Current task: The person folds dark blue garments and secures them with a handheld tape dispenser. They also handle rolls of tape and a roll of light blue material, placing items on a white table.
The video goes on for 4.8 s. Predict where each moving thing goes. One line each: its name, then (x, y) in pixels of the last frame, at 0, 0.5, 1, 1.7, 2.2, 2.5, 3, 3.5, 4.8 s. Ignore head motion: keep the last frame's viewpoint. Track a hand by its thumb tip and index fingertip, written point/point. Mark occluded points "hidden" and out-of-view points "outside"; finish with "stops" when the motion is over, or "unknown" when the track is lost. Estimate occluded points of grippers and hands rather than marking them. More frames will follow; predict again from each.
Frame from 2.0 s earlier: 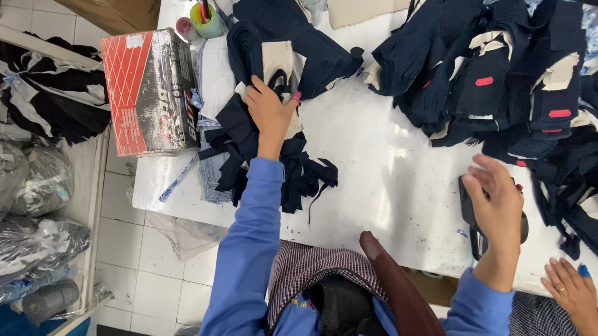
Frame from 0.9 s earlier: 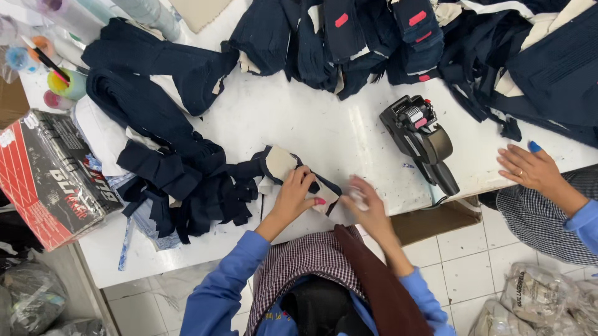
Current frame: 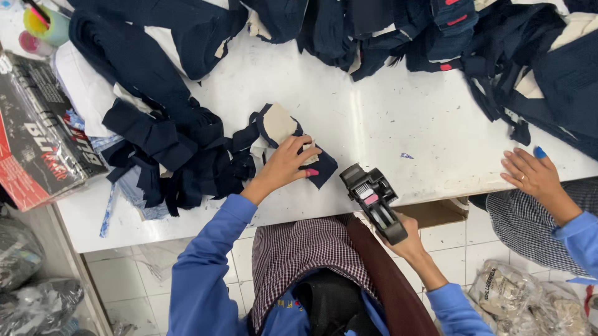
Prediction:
black handheld label dispenser: (374, 201) (382, 193) (396, 148) (396, 148) (396, 148) (396, 148) (396, 148) (396, 148) (381, 180)
navy fabric bundle with cream top: (292, 142) (282, 146) (274, 167) (283, 146) (274, 144) (289, 151) outside outside outside
small rectangular navy fabric bundle: (149, 133) (149, 133) (149, 133) (149, 133) (149, 133) (149, 133) (149, 133) (156, 123) (326, 140)
left hand: (313, 169)/(319, 151) (309, 174)/(312, 154) (315, 202)/(308, 180) (250, 268)/(253, 259) (285, 160)/(260, 150) (280, 139)/(273, 131) (198, 152)/(189, 134) (168, 135)/(137, 144) (325, 172)/(318, 142)
right hand: (378, 229)/(388, 227) (391, 229)/(396, 214) (397, 192)/(430, 171) (312, 173)/(318, 165) (322, 153)/(318, 148) (284, 168)/(312, 132) outside (182, 113)/(189, 114) (375, 211)/(386, 218)

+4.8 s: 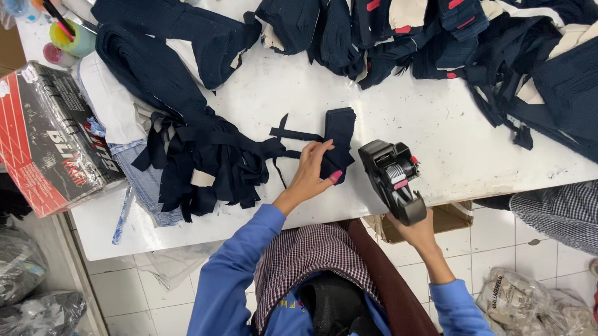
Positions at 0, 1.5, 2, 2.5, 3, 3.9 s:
black handheld label dispenser: (392, 179) (407, 157) stops
small rectangular navy fabric bundle: (337, 142) (336, 139) outside outside stops
wide navy fabric bundle with torn paper: (201, 37) (201, 37) (201, 37) (192, 30) (234, 47) (304, 131)
tied bundle of long navy strips: (192, 126) (192, 126) (181, 118) (192, 133) stops
left hand: (339, 171)/(332, 142) (319, 149)/(316, 146) (166, 119)/(149, 114) (208, 64)/(236, 24) (248, 83)/(195, 26) (310, 175)/(275, 126)
right hand: (388, 209)/(399, 215) (323, 143)/(348, 134) outside (401, 132)/(408, 112) (358, 160)/(384, 111) (337, 158)/(352, 128)

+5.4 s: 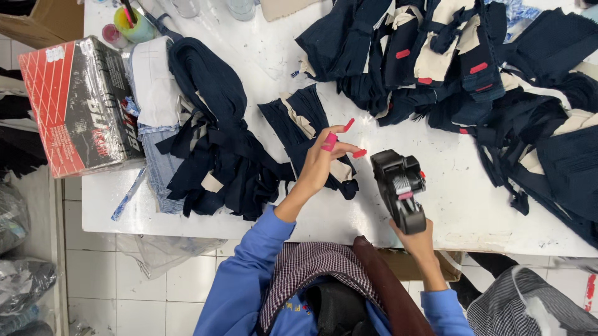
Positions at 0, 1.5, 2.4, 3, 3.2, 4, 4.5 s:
tied bundle of long navy strips: (220, 131) (220, 131) (220, 131) (220, 131) (220, 131) (228, 143) (228, 141)
left hand: (329, 135)/(349, 130) (320, 174)/(312, 156) (317, 178)/(327, 153) (260, 202)/(256, 163) (216, 199)/(211, 173) (237, 207)/(232, 187) (253, 214)/(246, 198)
right hand: (389, 220)/(397, 229) (354, 158)/(370, 141) (334, 169)/(339, 165) (271, 182)/(271, 179) (256, 179)/(254, 177) (241, 178)/(253, 141) (242, 187)/(255, 153)

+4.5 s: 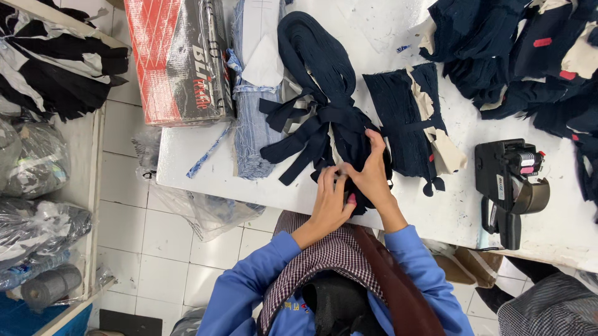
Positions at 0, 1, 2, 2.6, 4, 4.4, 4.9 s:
black handheld label dispenser: (509, 185) (509, 185) (509, 185) (509, 185) (597, 198) outside (571, 189)
wide navy fabric bundle with torn paper: (411, 123) (411, 123) (411, 123) (411, 123) (414, 19) stops
tied bundle of long navy strips: (332, 114) (337, 120) (339, 117) (336, 119) (529, 28) stops
left hand: (352, 194)/(346, 176) (361, 210)/(358, 198) (366, 217)/(362, 199) (313, 156)/(298, 134) (411, 28)/outside (502, 115)/(515, 99) (560, 211)/(577, 208)
right hand: (345, 164)/(371, 130) (378, 218)/(376, 216) (392, 190)/(399, 179) (339, 117)/(364, 81) outside outside outside

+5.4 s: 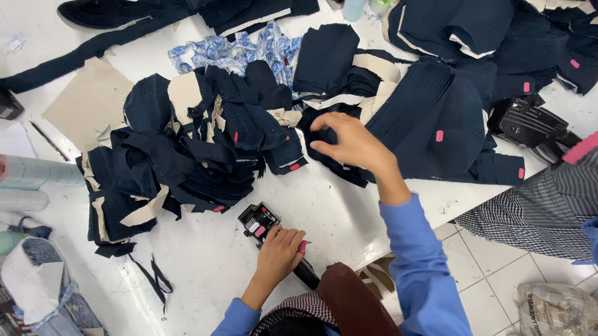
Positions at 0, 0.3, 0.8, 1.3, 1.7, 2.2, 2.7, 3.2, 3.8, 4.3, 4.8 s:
black handheld label dispenser: (271, 238) (268, 235) (268, 232) (263, 228) (261, 240) (277, 248) (285, 257) (289, 251) (289, 252) (281, 251) (272, 248)
loose bunch of narrow navy strips: (332, 147) (327, 134) (327, 144) stops
left hand: (301, 244)/(302, 235) (301, 242)/(302, 233) (301, 243)/(302, 233) (287, 245)/(289, 236) (230, 248)/(224, 241) (279, 228)/(263, 214) (284, 230)/(274, 216) (285, 227)/(277, 213) (286, 227)/(275, 209) (271, 275)/(273, 263) (297, 294)/(283, 272)
right hand: (323, 153)/(327, 139) (323, 138)/(320, 130) (317, 97)/(324, 58) (309, 99)/(313, 74) (274, 229)/(263, 218) (267, 221)/(268, 217) (270, 215)/(281, 217) (275, 216)/(280, 216) (281, 215)/(287, 212) (290, 300)/(302, 268) (303, 250)/(287, 241)

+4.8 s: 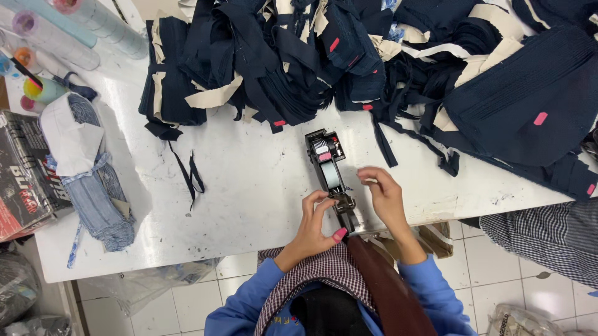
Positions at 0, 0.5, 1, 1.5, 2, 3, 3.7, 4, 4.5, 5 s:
pale blue roll of pink labels: (330, 175) (330, 171) (330, 173) (339, 171) (346, 166) (198, 194) (160, 191) (168, 196) (170, 201) (148, 218)
left hand: (345, 226)/(336, 202) (341, 219)/(330, 195) (332, 193)/(319, 171) (331, 183)/(327, 176) (328, 175)/(328, 172) (206, 195)/(201, 173) (145, 178)/(153, 161) (163, 179)/(174, 168) (170, 188)/(179, 175) (159, 194)/(176, 189)
right hand: (365, 187)/(353, 173) (327, 184)/(328, 171) (324, 181)/(326, 170) (332, 190)/(339, 164) (333, 173)/(344, 159) (204, 195)/(215, 177) (166, 203)/(154, 183) (170, 208)/(158, 193) (165, 207)/(168, 191) (153, 201)/(141, 192)

